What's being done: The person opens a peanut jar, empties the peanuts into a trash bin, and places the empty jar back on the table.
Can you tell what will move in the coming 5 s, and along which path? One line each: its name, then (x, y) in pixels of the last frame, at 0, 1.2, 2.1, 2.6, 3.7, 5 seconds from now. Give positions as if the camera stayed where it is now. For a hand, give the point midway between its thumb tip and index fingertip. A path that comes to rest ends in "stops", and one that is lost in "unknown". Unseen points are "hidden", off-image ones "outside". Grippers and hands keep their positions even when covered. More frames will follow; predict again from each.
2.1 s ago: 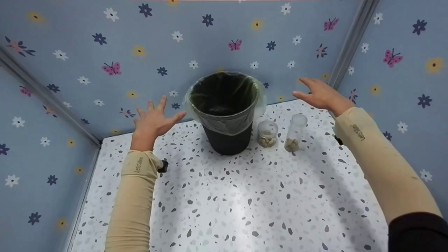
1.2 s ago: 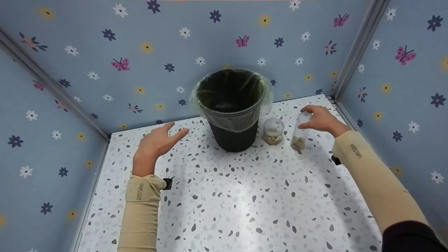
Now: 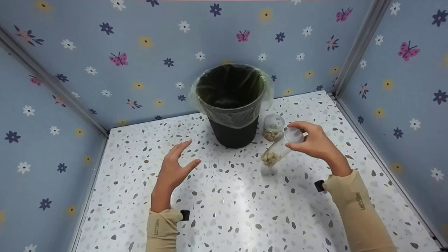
tall clear plastic jar: (279, 149) (240, 161) (240, 163) (238, 166) (236, 166) (230, 165)
small translucent lid: (293, 135) (262, 147) (263, 152) (262, 155) (259, 151) (275, 148)
left hand: (192, 148) (225, 165) (223, 168) (222, 170) (221, 171) (215, 171)
right hand: (281, 133) (251, 144) (253, 144) (253, 152) (247, 148) (265, 146)

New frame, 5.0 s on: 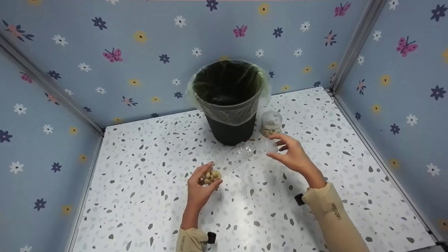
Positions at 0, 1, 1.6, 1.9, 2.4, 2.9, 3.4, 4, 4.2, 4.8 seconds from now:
tall clear plastic jar: (227, 163) (220, 166) (223, 169) (224, 168) (223, 168) (220, 167) (217, 170) (203, 169) (193, 162) (176, 137)
small translucent lid: (274, 146) (317, 141) (318, 148) stops
left hand: (213, 169) (206, 172) (210, 174) (211, 174) (208, 173) (205, 172) (203, 176) (189, 176) (178, 171) (157, 145)
right hand: (263, 143) (308, 136) (308, 144) (308, 144) (309, 120) (283, 93) (258, 84) (252, 88) stops

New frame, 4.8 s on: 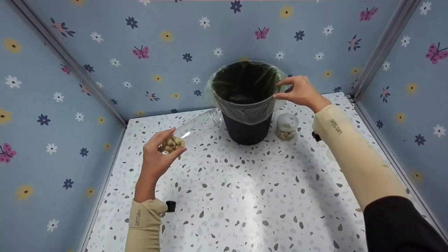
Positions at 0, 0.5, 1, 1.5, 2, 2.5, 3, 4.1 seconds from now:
tall clear plastic jar: (194, 130) (194, 104) (200, 89) (199, 85) stops
left hand: (176, 136) (177, 108) (181, 91) (182, 84) (182, 86) (182, 85) stops

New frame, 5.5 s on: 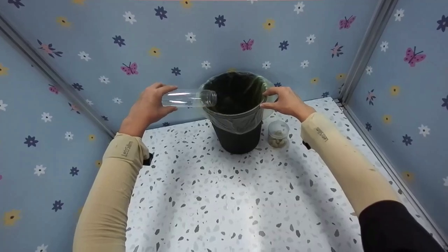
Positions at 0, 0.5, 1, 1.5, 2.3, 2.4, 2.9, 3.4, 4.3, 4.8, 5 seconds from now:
tall clear plastic jar: (189, 99) (189, 97) (192, 106) (201, 124) (191, 148) (190, 151) (181, 161) (178, 173) (182, 177) stops
left hand: (172, 96) (173, 95) (175, 105) (184, 125) (182, 157) (180, 158) (178, 168) (180, 173) (183, 178) (183, 179) (181, 182)
right hand: (256, 99) (259, 95) (265, 103) (266, 114) (270, 128) (270, 128) (272, 131) (274, 136) (277, 145) stops

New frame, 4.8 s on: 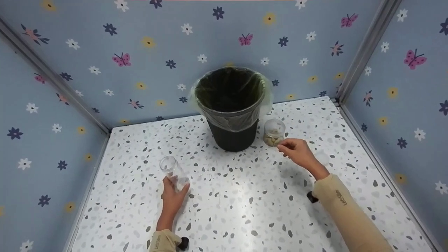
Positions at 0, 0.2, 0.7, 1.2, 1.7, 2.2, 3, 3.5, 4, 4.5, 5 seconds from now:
short clear peanut jar: (273, 136) (273, 136) (273, 136) (272, 137) (271, 138) (270, 139) (266, 151) (259, 158) (248, 162) (243, 164) (238, 166)
wide translucent lid: (274, 127) (274, 127) (274, 127) (272, 125) (271, 126) (269, 127) (265, 138) (260, 148) (252, 152) (249, 154) (247, 158)
left hand: (176, 176) (174, 179) (168, 193) (194, 189) (205, 161) (208, 150) (211, 163) (222, 166) stops
right hand: (272, 143) (272, 141) (269, 126) (266, 121) (264, 123) (263, 126) (258, 136) (251, 147) (244, 147) (241, 149) (239, 152)

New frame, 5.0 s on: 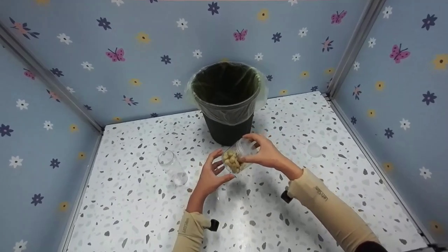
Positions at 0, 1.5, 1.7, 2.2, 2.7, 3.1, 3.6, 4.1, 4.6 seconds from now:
short clear peanut jar: (237, 157) (233, 165) (234, 164) (234, 165) (233, 166) (233, 165) (234, 167) stops
wide translucent lid: (247, 147) (248, 157) (247, 157) (248, 159) (247, 160) (246, 159) (247, 161) (249, 161) (263, 159)
left hand: (223, 158) (223, 164) (224, 164) (225, 165) (223, 165) (222, 165) (223, 167) stops
right hand: (236, 145) (235, 149) (236, 151) (238, 158) (236, 157) (238, 145) (237, 157) (241, 160) (257, 156)

